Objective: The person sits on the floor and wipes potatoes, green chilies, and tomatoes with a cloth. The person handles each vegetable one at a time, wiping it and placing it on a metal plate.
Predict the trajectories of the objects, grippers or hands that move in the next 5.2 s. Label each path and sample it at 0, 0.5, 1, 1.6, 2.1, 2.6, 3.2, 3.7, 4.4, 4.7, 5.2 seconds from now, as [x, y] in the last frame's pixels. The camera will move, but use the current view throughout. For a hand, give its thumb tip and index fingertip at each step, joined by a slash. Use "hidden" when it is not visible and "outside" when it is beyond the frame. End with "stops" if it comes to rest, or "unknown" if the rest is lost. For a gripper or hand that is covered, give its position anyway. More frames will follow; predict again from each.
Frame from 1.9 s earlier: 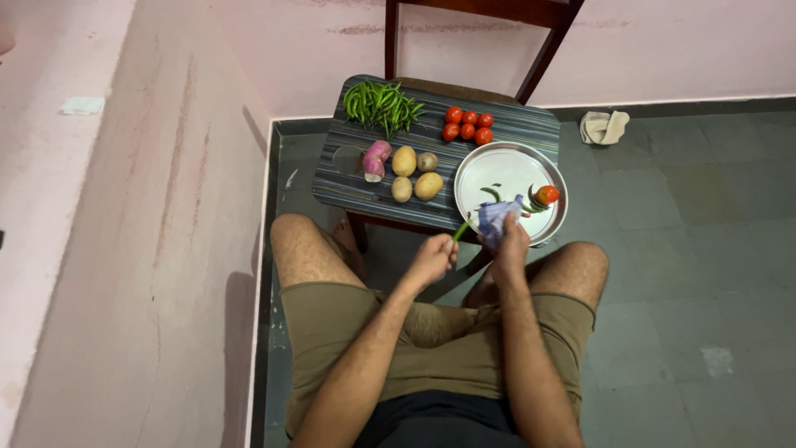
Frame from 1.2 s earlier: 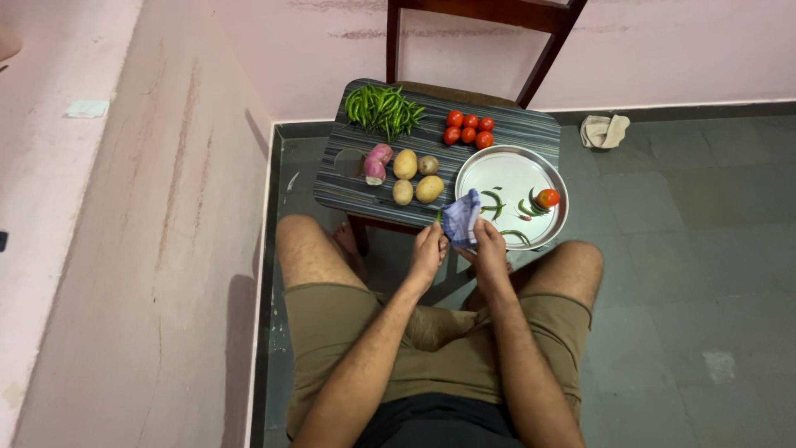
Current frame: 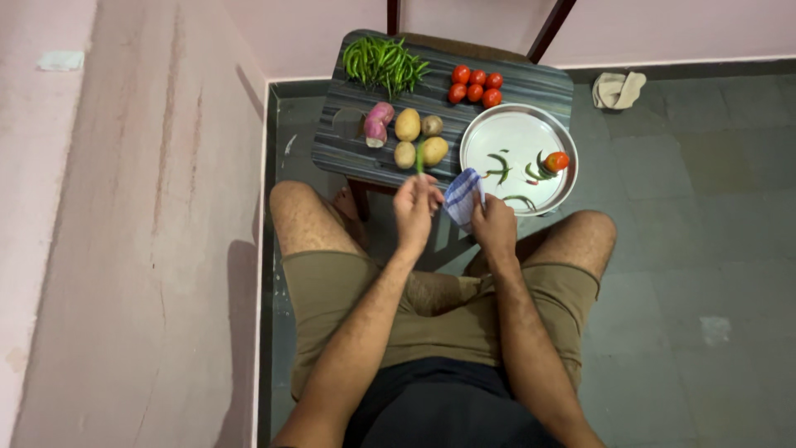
blue and white checked cloth: [463, 197] [454, 181] [450, 198] [466, 191] [502, 198] [461, 193] [468, 195] [482, 195] [461, 194] [482, 196] [461, 189]
green chili: [420, 159] [456, 188] hidden hidden [464, 198] hidden hidden [473, 222] [476, 227] [477, 229] hidden
left hand: [421, 179]/[434, 185] [452, 194]/[464, 207] [462, 216]/[467, 206] [460, 213]/[460, 208] [459, 204]/[456, 211] [458, 212]/[460, 210] [461, 223]/[466, 218] [465, 227]/[462, 225] [459, 223]/[460, 218] [470, 231]/[468, 231] [455, 216]/[461, 210]
right hand: [478, 197]/[481, 206] [487, 189]/[460, 192] [459, 199]/[448, 202] [473, 192]/[461, 204] [523, 188]/[500, 186] [469, 195]/[456, 200] [479, 193]/[465, 204] [495, 193]/[481, 200] [465, 196]/[456, 207] [496, 190]/[480, 202] [481, 189]/[455, 199]

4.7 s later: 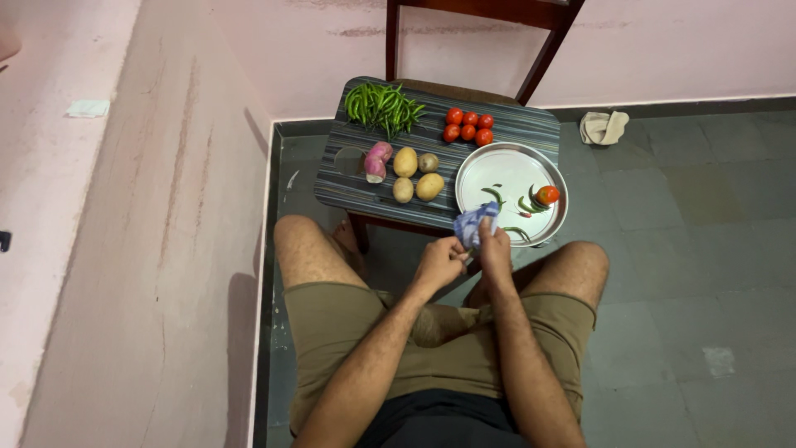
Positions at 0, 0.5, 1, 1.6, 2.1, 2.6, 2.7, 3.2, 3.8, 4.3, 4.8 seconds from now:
blue and white checked cloth: [475, 223] [455, 217] [457, 222] [507, 213] [487, 213] [481, 210] [478, 210] [477, 208] [462, 215] [465, 199] [472, 213]
green chili: [471, 254] hidden hidden [469, 241] [408, 131] [375, 81] [375, 85] [378, 88] hidden hidden hidden
red tomato: [547, 194] [547, 194] [547, 194] [547, 194] [547, 194] [547, 194] [547, 194] [547, 194] [547, 194] [546, 185] [517, 118]
left hand: [464, 256]/[463, 257] [450, 242]/[456, 236] [455, 256]/[456, 250] [455, 253]/[452, 255] [404, 153]/[402, 150] [376, 96]/[370, 99] [375, 96]/[369, 99] [375, 95]/[367, 97] [505, 125]/[495, 116] [546, 191]/[559, 175] [528, 112]/[533, 109]
right hand: [488, 217]/[474, 229] [473, 216]/[450, 226] [464, 223]/[457, 235] [519, 209]/[500, 212] [502, 206]/[482, 210] [495, 204]/[477, 210] [492, 203]/[474, 209] [490, 201]/[471, 207] [479, 207]/[463, 212] [477, 214]/[473, 204] [488, 206]/[470, 208]

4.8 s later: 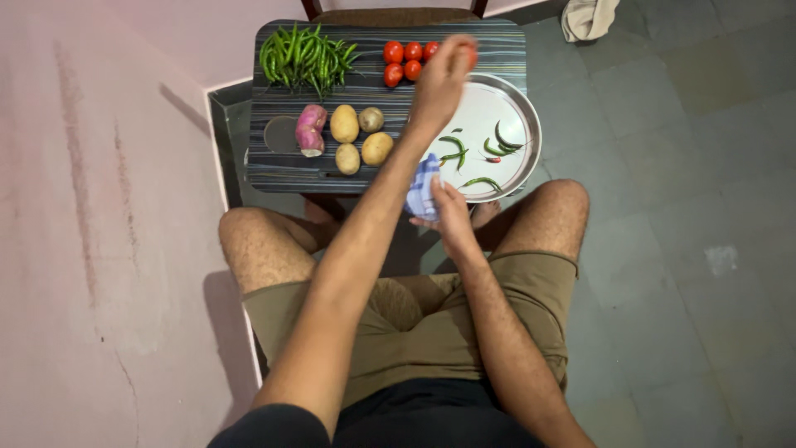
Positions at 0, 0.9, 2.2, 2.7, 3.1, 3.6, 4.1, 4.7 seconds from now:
blue and white checked cloth: [423, 189] [391, 203] [402, 206] [415, 202] [405, 210] [432, 195] [397, 213] [429, 195]
red tomato: [466, 56] [410, 226] [420, 224] [423, 220] [426, 217] [429, 214] [426, 211] [422, 207]
left hand: [466, 53]/[474, 47] [393, 203]/[409, 231] [408, 219]/[413, 230] [418, 223]/[420, 203] [418, 236]/[426, 226] [417, 227]/[424, 217] [412, 230]/[420, 220] [421, 224]/[414, 210]
right hand: [438, 178]/[420, 183] [408, 200]/[404, 222] [418, 196]/[413, 215] [432, 196]/[421, 209] [417, 200]/[413, 215] [452, 184]/[433, 203] [398, 205]/[404, 213] [444, 189]/[430, 201]

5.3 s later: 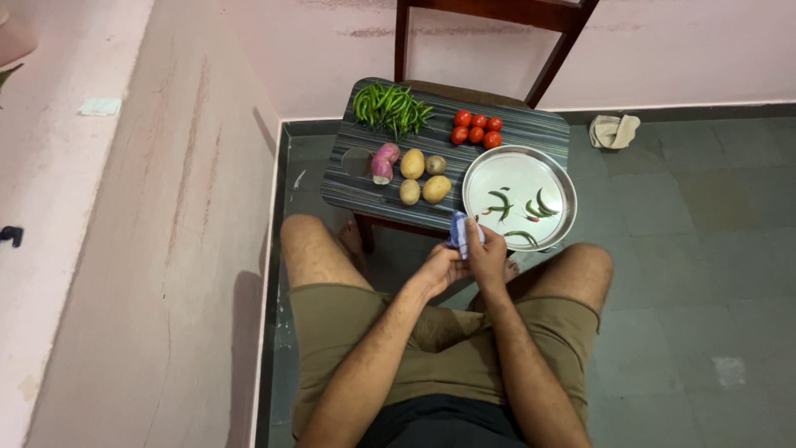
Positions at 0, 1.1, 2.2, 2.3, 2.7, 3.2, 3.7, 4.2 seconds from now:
blue and white checked cloth: [460, 233] [457, 226] [477, 224] [491, 224] [452, 231] [462, 231] [465, 226] [474, 223]
right hand: [470, 220]/[463, 233] [473, 222]/[466, 235] [497, 215]/[479, 234] [513, 218]/[491, 232] [462, 228]/[460, 228] [481, 221]/[471, 241] [474, 224]/[468, 228] [492, 217]/[476, 233]

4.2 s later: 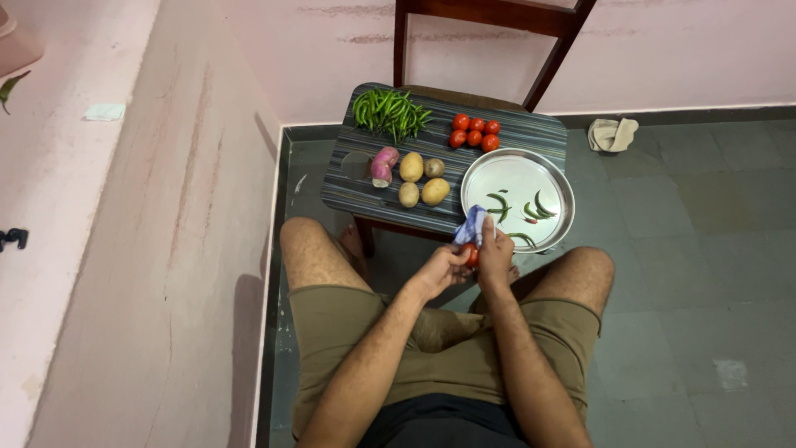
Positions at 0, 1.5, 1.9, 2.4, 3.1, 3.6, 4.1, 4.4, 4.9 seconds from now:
blue and white checked cloth: [473, 225] [457, 233] [476, 224] [455, 234] [480, 221] [455, 232] [480, 225] [450, 230] [480, 223]
red tomato: [470, 255] hidden [471, 253] [466, 247] [460, 240] stops
left hand: [468, 250]/[473, 251] [461, 249]/[470, 251] [466, 243]/[470, 252] [460, 255]/[468, 251] [456, 240]/[462, 232] [458, 250]/[467, 253] [456, 234]/[462, 241] [456, 245]/[463, 254] [458, 234]/[466, 241]
right hand: [491, 219]/[475, 236] [468, 227]/[466, 236] [496, 221]/[480, 231] [465, 226]/[466, 239] [497, 219]/[482, 228] [469, 220]/[464, 231] [496, 219]/[483, 234] [464, 224]/[459, 234] [500, 219]/[482, 229]

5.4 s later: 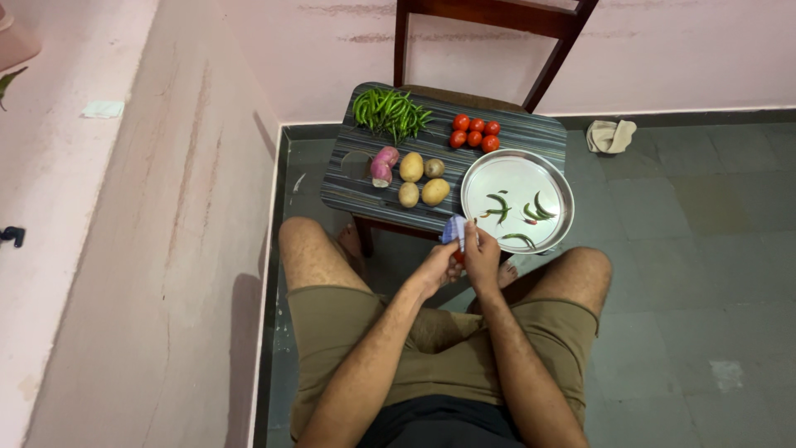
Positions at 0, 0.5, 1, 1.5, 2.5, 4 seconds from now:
blue and white checked cloth: [454, 231] [473, 222] [457, 231] [476, 222] [477, 220] [500, 217]
red tomato: [458, 256] [462, 242] [458, 257] [450, 241] [458, 242] [469, 216]
left hand: [459, 239]/[461, 257] [456, 237]/[463, 237] [456, 241]/[461, 260] [441, 228]/[464, 244] [452, 232]/[470, 243] [462, 212]/[468, 206]
right hand: [470, 223]/[464, 238] [489, 219]/[477, 229] [469, 224]/[466, 234] [489, 219]/[477, 228] [492, 219]/[484, 228] [525, 217]/[503, 223]

